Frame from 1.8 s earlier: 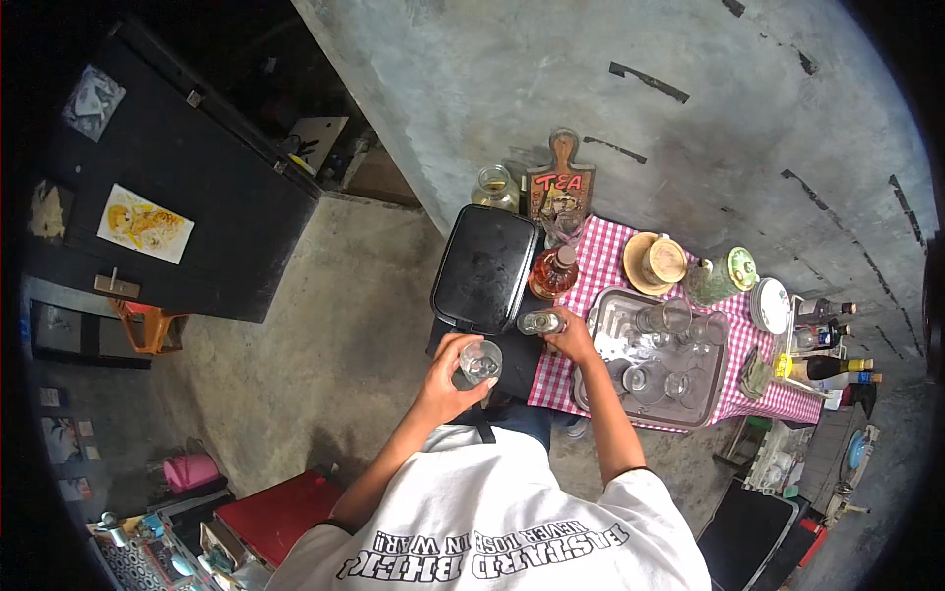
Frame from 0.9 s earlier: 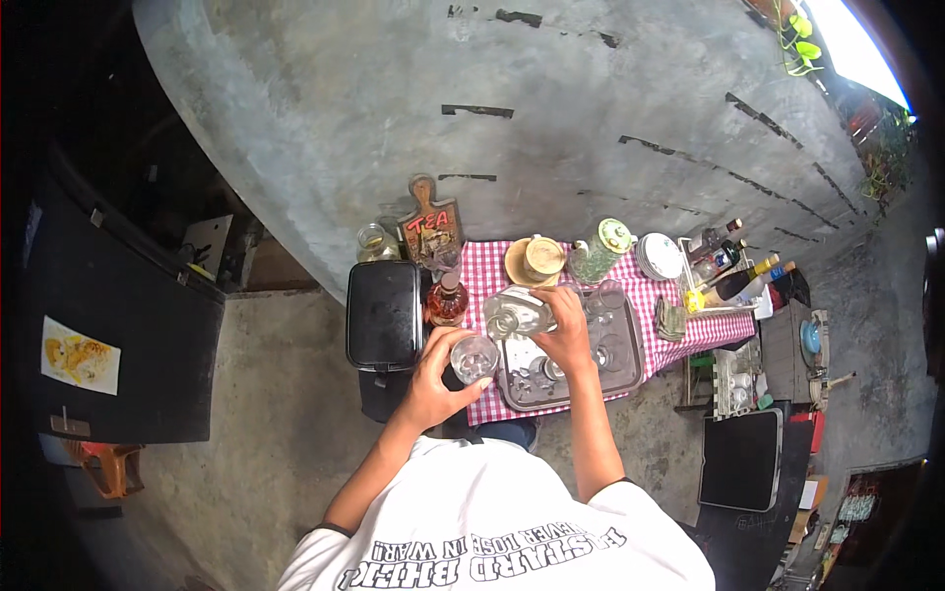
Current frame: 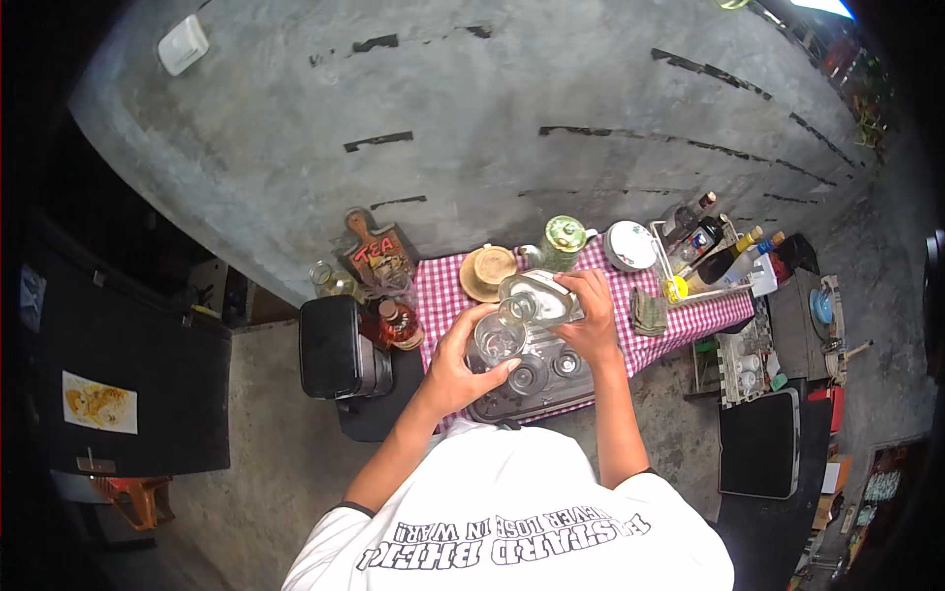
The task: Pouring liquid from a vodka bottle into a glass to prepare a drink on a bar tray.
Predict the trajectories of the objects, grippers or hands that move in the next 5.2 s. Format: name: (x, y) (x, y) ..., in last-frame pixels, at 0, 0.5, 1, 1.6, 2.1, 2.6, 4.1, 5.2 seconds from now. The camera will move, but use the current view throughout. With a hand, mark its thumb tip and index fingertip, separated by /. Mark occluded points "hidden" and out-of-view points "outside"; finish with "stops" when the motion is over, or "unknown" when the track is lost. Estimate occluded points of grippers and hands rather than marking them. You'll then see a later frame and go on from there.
clear glass liquor bottle with white label: (540, 298) (604, 290) (643, 285) (660, 284) (662, 284) (649, 284) (627, 277) (640, 266)
short clear drinking glass with ice: (499, 340) (569, 331) (618, 330) (641, 333) (641, 334) (612, 337) (572, 340) (589, 329)
left hand: (511, 367)/(494, 308) (585, 362)/(567, 303) (632, 356)/(614, 293) (654, 360)/(644, 301) (650, 361)/(645, 303) (619, 370)/(617, 306) (584, 374)/(580, 304) (598, 361)/(593, 293)
right hand: (551, 316)/(560, 281) (619, 310)/(628, 274) (652, 299)/(664, 266) (673, 299)/(684, 267) (677, 297)/(686, 263) (665, 301)/(674, 263) (644, 296)/(650, 257) (656, 278)/(665, 242)

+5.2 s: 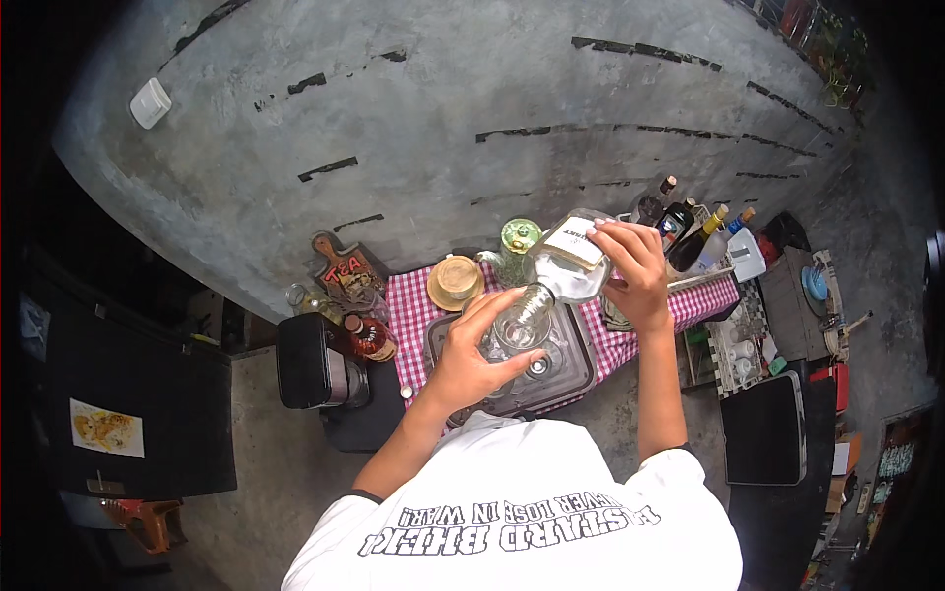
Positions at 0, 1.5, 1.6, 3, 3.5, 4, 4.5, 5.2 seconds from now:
clear glass liquor bottle with white label: (571, 259) (569, 257) (569, 257) (569, 255) (571, 254) (570, 257) (566, 266) (556, 282)
short clear drinking glass with ice: (520, 327) (515, 329) (515, 329) (513, 329) (515, 328) (515, 330) (512, 337) (502, 352)
left hand: (532, 359)/(520, 290) (530, 362)/(517, 296) (528, 361)/(516, 295) (531, 361)/(516, 295) (526, 362)/(514, 294) (529, 363)/(516, 297) (524, 371)/(513, 306) (515, 383)/(504, 321)
right hand: (594, 269)/(593, 230) (598, 267)/(590, 231) (598, 266)/(590, 231) (592, 267)/(591, 229) (593, 265)/(592, 229) (594, 266)/(591, 230) (589, 279)/(584, 242) (579, 292)/(573, 258)

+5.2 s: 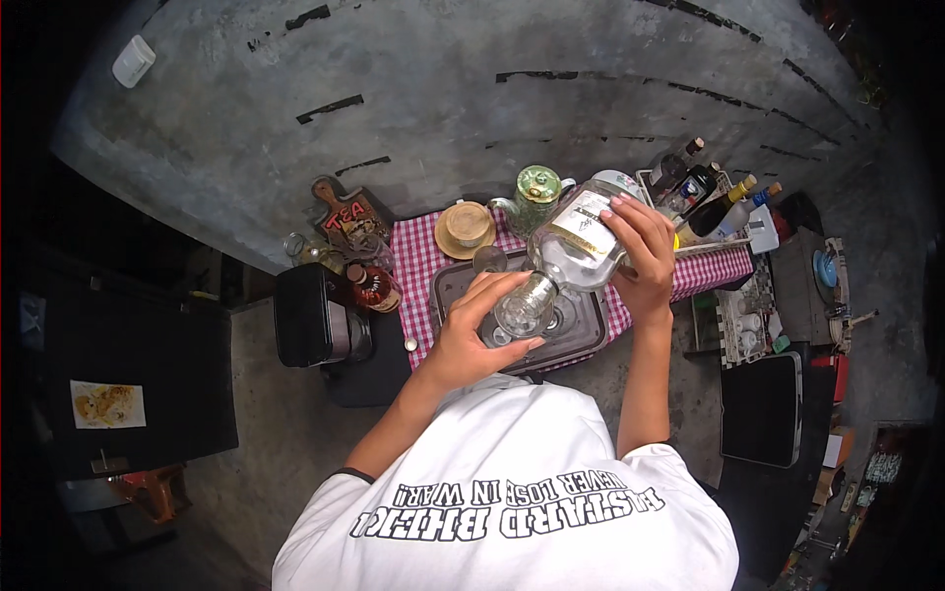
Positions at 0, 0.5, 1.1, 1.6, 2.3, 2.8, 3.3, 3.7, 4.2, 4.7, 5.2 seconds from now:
clear glass liquor bottle with white label: (583, 236) (586, 232) (588, 235) (572, 233) (515, 241) (471, 268) (408, 301) (368, 323) (373, 331) (392, 339) (396, 338)
short clear drinking glass with ice: (523, 310) (523, 307) (526, 307) (516, 308) (479, 316) (446, 335) (401, 356) (349, 373) (319, 388) (321, 396) (329, 400)
left hand: (536, 344)/(526, 276) (536, 341)/(527, 272) (539, 342)/(531, 272) (525, 344)/(520, 272) (491, 351)/(482, 279) (460, 369)/(450, 298) (418, 388)/(399, 321) (371, 398)/(342, 341) (342, 405)/(306, 364) (343, 409)/(307, 372) (350, 413)/(317, 377)
right hand: (606, 249)/(605, 212) (606, 247)/(606, 210) (608, 247)/(609, 210) (600, 247)/(599, 209) (574, 251)/(564, 211) (555, 270)/(538, 230) (504, 291)/(477, 251) (437, 307)/(420, 273) (407, 340)/(413, 322) (409, 342)/(420, 326) (408, 348)/(417, 336)

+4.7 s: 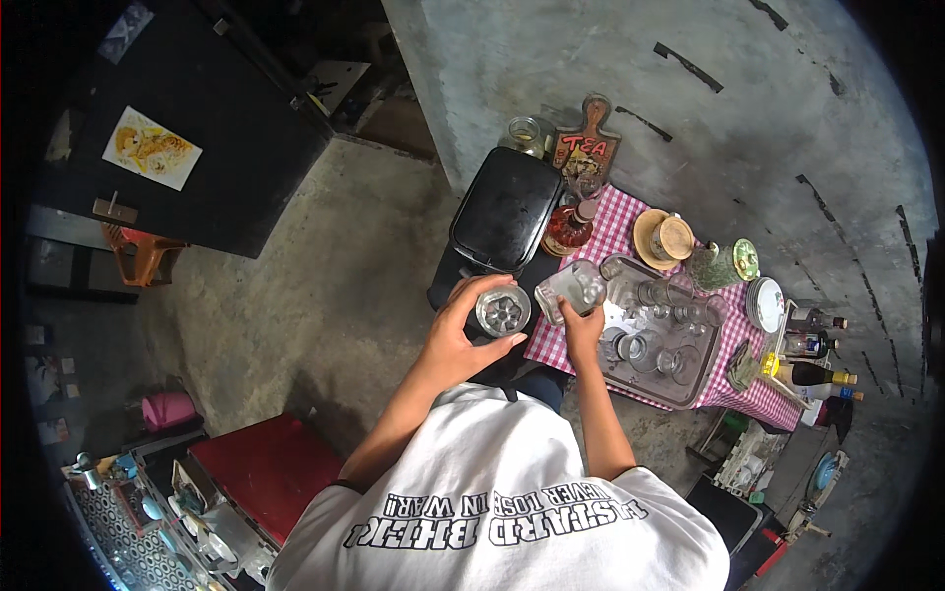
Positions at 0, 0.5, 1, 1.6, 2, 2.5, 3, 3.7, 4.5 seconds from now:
clear glass liquor bottle with white label: (570, 291) (553, 288) (561, 278) (544, 271) (545, 276) (537, 280) (541, 282) stops
short clear drinking glass with ice: (502, 310) (503, 318) (505, 317) (506, 315) (510, 311) (505, 305) (521, 310) (542, 317) (635, 356)
right hand: (560, 297)/(576, 289) (541, 297)/(555, 291) (553, 291)/(567, 281) (537, 283)/(553, 273) (536, 290)/(552, 274) (529, 300)/(545, 274) (529, 301)/(549, 278) (567, 342)/(586, 301) (625, 384)/(660, 343)

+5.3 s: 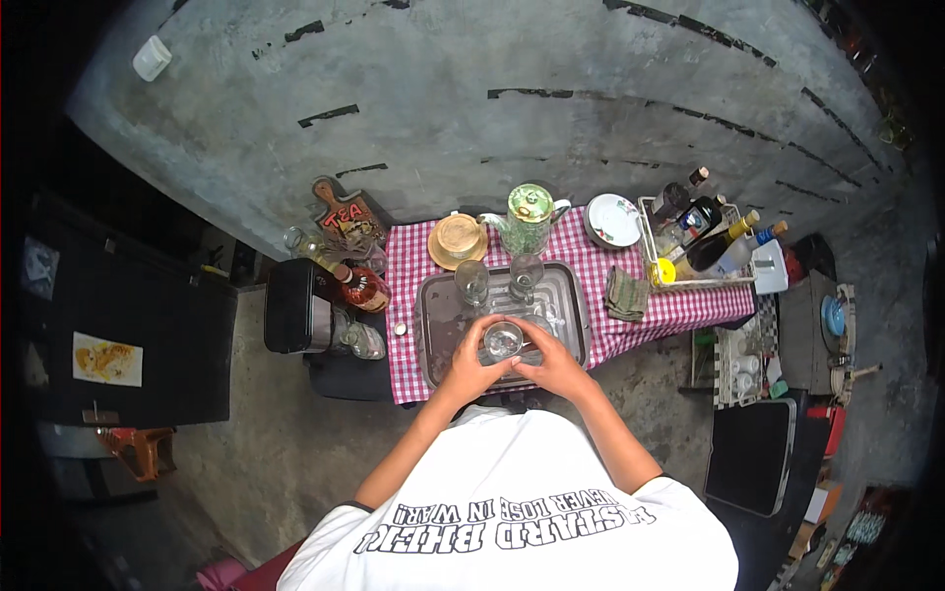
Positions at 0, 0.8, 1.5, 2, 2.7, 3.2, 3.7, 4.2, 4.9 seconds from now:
short clear drinking glass with ice: (502, 341) (532, 337) stops
left hand: (515, 359)/(500, 316) (542, 348)/(524, 323) (538, 353)/(523, 330) (537, 355)/(520, 332) (535, 351)/(519, 331) stops
right hand: (511, 364)/(508, 318) (539, 354)/(532, 320) (535, 360)/(529, 328) (534, 360)/(529, 330) (533, 357)/(528, 330) stops

